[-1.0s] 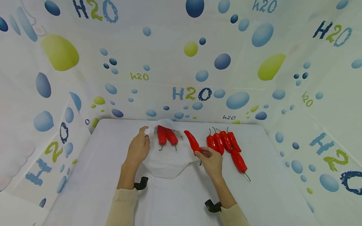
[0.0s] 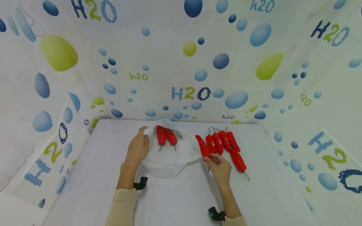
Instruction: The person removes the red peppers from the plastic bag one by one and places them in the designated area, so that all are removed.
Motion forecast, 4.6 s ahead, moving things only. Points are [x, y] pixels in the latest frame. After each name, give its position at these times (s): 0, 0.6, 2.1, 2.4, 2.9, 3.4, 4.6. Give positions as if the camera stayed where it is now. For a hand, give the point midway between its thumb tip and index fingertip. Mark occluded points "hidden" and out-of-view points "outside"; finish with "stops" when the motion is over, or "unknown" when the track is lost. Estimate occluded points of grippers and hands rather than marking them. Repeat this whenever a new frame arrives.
red pepper: [203, 148] [213, 151] [230, 158] [229, 160] [230, 160] [230, 160] hidden
right hand: [203, 155] [212, 158] [229, 167] [229, 168] [229, 168] [229, 165] [208, 147]

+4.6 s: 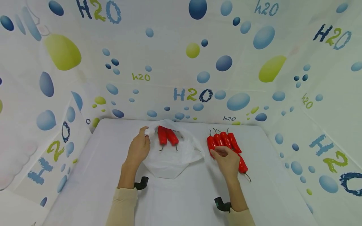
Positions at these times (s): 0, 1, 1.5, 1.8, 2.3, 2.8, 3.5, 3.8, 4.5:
right hand: [209, 148] [190, 141] [182, 141] [179, 141] [174, 140] [171, 140] stops

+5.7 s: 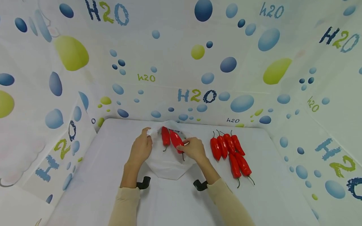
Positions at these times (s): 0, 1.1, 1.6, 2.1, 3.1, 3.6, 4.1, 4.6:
red pepper: [176, 142] [187, 144] [192, 146] [197, 149] [208, 154] [211, 157] [215, 161] [221, 164]
right hand: [176, 145] [187, 148] [191, 151] [195, 154] [206, 160] [210, 163] [213, 167] [219, 170]

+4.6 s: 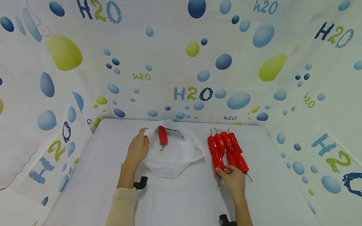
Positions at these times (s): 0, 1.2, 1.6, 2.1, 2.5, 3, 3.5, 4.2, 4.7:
red pepper: [218, 162] [227, 164] stops
right hand: [216, 168] [225, 170] [227, 169] [228, 165] [224, 157] [215, 151] [198, 146] [179, 144] [173, 141]

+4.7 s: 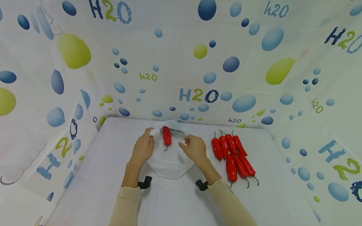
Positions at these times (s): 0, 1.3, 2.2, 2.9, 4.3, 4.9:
red pepper: [167, 136] [167, 136] [166, 136] [167, 136] [178, 143] [184, 145]
right hand: [177, 142] [168, 140] [165, 142] [167, 143] [177, 150] [183, 154]

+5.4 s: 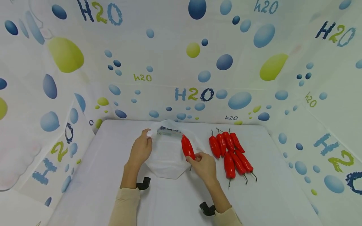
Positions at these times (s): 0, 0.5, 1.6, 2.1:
red pepper: [187, 148] [197, 150] [216, 162] [223, 165]
right hand: [186, 157] [196, 160] [214, 171] [221, 175]

